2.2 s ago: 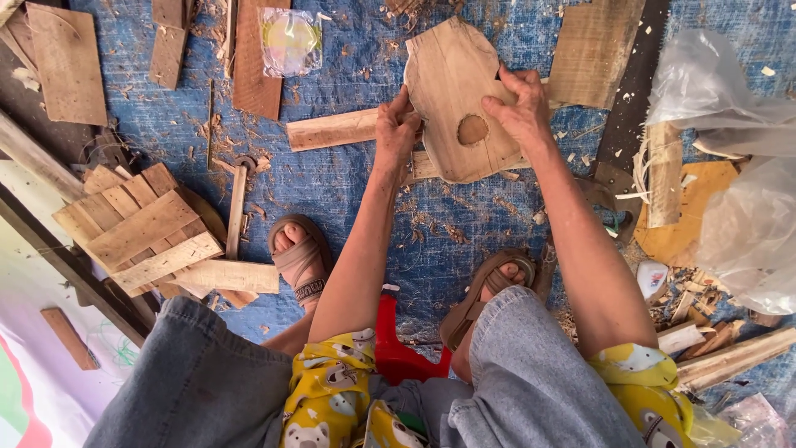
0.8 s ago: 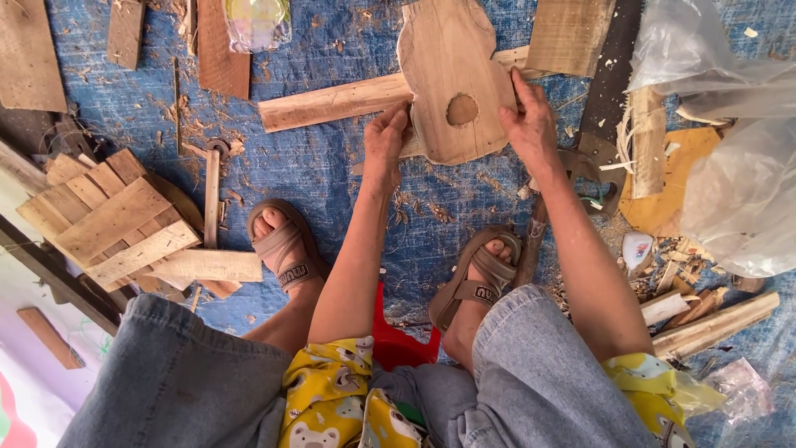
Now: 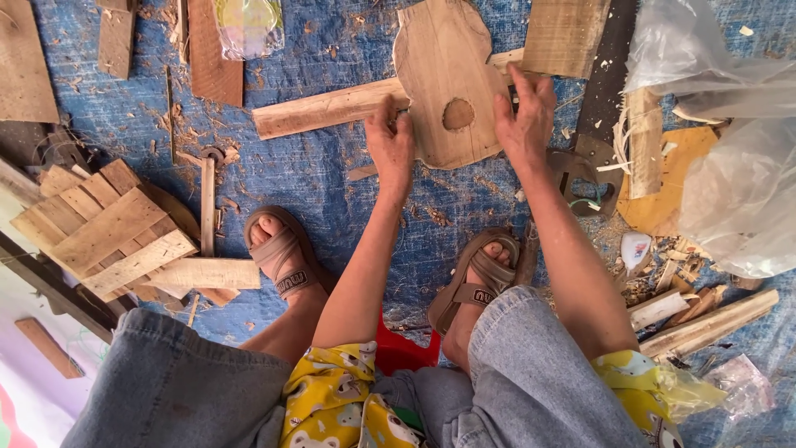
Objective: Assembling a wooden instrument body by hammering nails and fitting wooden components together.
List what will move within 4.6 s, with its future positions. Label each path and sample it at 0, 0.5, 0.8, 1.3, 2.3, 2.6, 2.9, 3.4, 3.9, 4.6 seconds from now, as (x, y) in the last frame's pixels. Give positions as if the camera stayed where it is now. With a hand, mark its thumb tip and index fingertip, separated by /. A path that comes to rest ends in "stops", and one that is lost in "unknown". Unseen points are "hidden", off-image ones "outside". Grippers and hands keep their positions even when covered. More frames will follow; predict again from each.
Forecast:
guitar-shaped wooden body: (449, 82) (447, 85) (448, 86) (451, 97) (474, 105) (490, 117) (492, 117) (468, 114) (457, 125) (450, 146)
left hand: (403, 114)/(387, 95) (401, 91)/(383, 64) (410, 91)/(392, 69) (414, 99)/(404, 76) (442, 140)/(435, 109) (453, 154)/(446, 114) (459, 156)/(450, 118) (443, 141)/(439, 128) (431, 129)/(422, 125) (427, 140)/(421, 131)
right hand: (500, 95)/(510, 65) (489, 85)/(495, 37) (483, 93)/(495, 47) (480, 110)/(490, 84) (505, 106)/(498, 92) (523, 118)/(517, 96) (525, 115)/(522, 97) (500, 104)/(497, 85) (487, 123)/(484, 110) (477, 140)/(480, 131)

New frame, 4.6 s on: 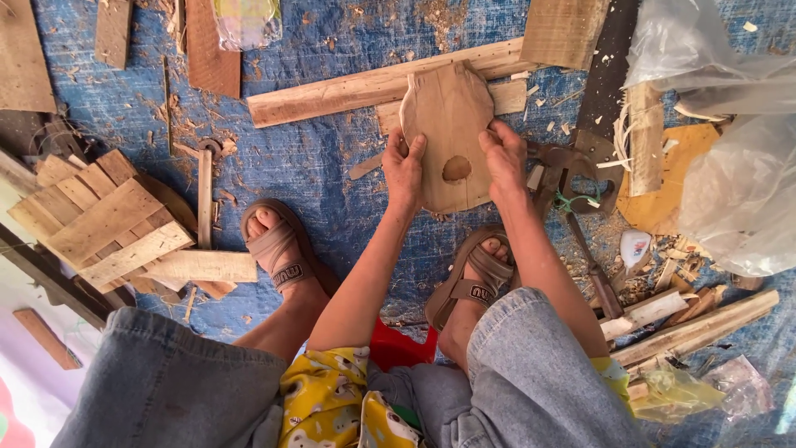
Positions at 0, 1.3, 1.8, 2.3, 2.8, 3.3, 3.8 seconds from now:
guitar-shaped wooden body: (449, 137) (454, 135) (459, 175) stops
left hand: (426, 131)/(420, 123) (420, 133)/(402, 108) (300, 85)/(306, 76) (30, 197)/(25, 152) (107, 252)/(106, 171) (130, 241)/(130, 156) (153, 261)/(158, 178)
right hand: (477, 133)/(481, 124) (478, 132)/(501, 95) (542, 251)/(541, 235) (593, 283)/(596, 270) (628, 283)/(637, 275) (684, 260)/(699, 258) outside

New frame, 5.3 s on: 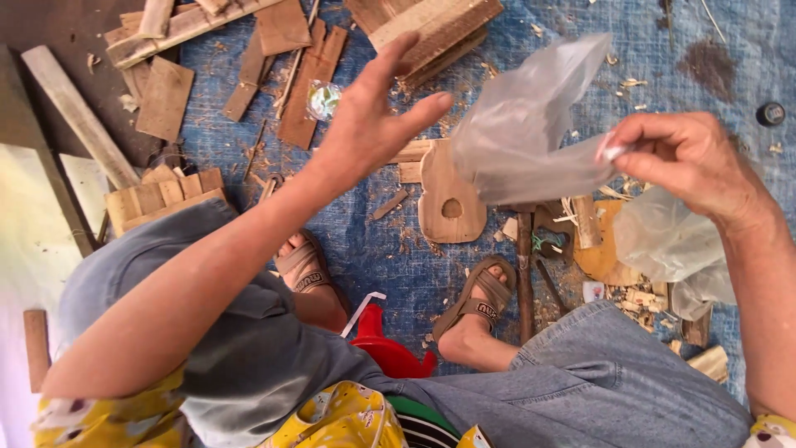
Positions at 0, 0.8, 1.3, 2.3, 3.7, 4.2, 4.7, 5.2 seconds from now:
clear plastic bag of nails: (529, 131) (446, 199) (364, 173) (402, 192) stops
left hand: (445, 103)/(416, 34) (383, 189)/(438, 109) (382, 206)/(430, 145) (337, 185)/(327, 107) (352, 222)/(371, 137) (344, 221)/(393, 131) (329, 229)/(390, 135) (346, 219)/(390, 132)
right hand: (616, 163)/(603, 153) (523, 274)/(519, 272) (395, 218)/(400, 233) (423, 159)/(416, 153) (421, 183)/(414, 170) (424, 199)/(413, 173) (416, 201)/(419, 195) (420, 196)/(413, 178)

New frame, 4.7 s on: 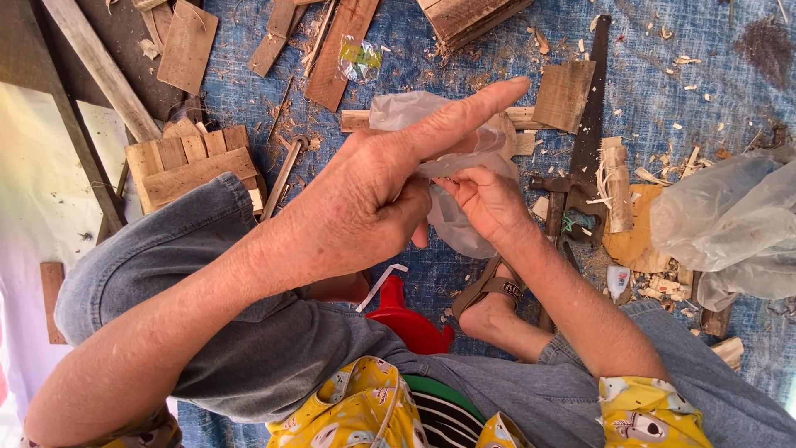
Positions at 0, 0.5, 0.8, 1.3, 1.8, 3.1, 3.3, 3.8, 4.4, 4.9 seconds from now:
clear plastic bag of nails: (450, 168) (450, 167) (450, 168) (450, 168) (450, 166) (445, 169) (449, 163) (622, 146) (596, 131) (596, 131)
left hand: (408, 196)/(509, 90) (424, 186)/(503, 88) (426, 182)/(502, 88) (420, 186)/(505, 89) (419, 183)/(504, 90) (413, 181)/(493, 97) (420, 172)/(494, 99) (610, 110)/(653, 87) (599, 160)/(613, 137) (602, 182)/(595, 160)
right hand: (457, 175)/(461, 169) (462, 170)/(456, 149) (460, 159)/(455, 140) (450, 176)/(441, 155) (454, 174)/(450, 150) (452, 173)/(462, 194) (441, 170)/(445, 155) (603, 145)/(607, 150) (662, 139)/(671, 126) (597, 156)/(604, 161)

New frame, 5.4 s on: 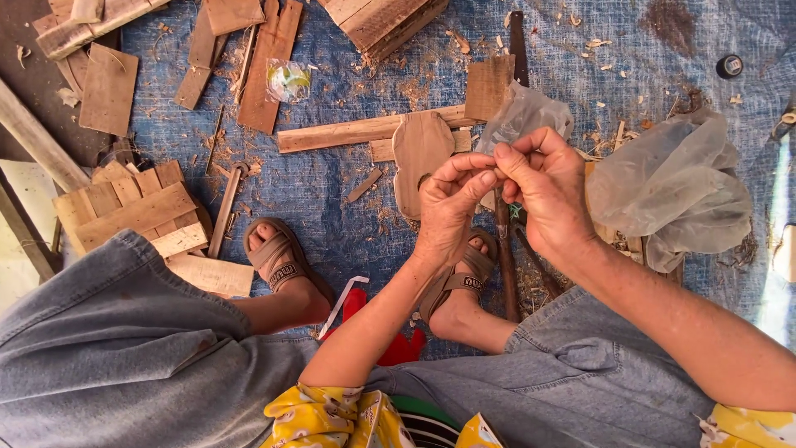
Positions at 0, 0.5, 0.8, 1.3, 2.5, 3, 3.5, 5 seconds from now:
claw hammer: (505, 243) (505, 243) (505, 243) (505, 243) (505, 243) (505, 243) (505, 243) (505, 199)
small metal nail: (495, 167) (468, 156) (461, 154) hidden hidden hidden hidden (402, 144)
left hand: (493, 172)/(490, 157) (465, 161)/(471, 156) (459, 162)/(455, 153) (354, 152)/(353, 152) (388, 151)/(390, 153) (388, 148)/(391, 150) (372, 197)/(373, 198) (406, 149)/(404, 148)
right hand: (499, 144)/(511, 153) (517, 121)/(504, 132) (536, 119)/(528, 121) (590, 186)/(583, 181) (451, 169)/(462, 144) (460, 167)/(466, 148) (461, 194)/(465, 176) (501, 236)/(517, 232)

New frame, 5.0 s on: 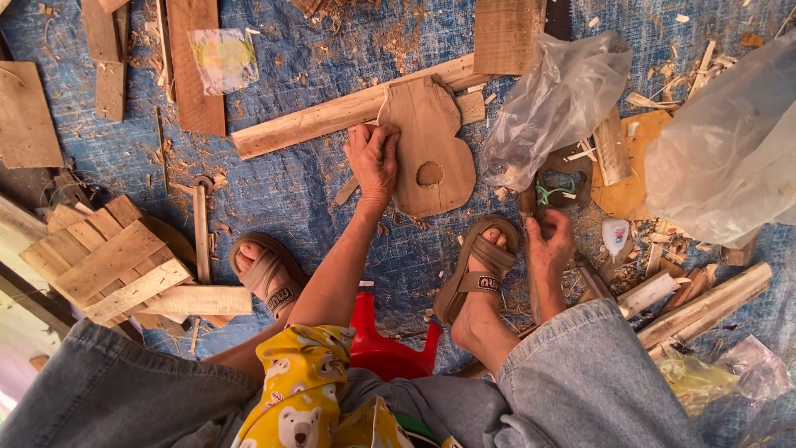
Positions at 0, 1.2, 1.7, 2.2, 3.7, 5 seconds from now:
claw hammer: (529, 202) (508, 211) (658, 234) (456, 169) (444, 157) (455, 153)
right hand: (526, 218)/(547, 211) (505, 262)/(516, 260) (590, 263)/(607, 260) (438, 189)/(449, 168) (429, 179)/(439, 159) (434, 177)/(446, 174)

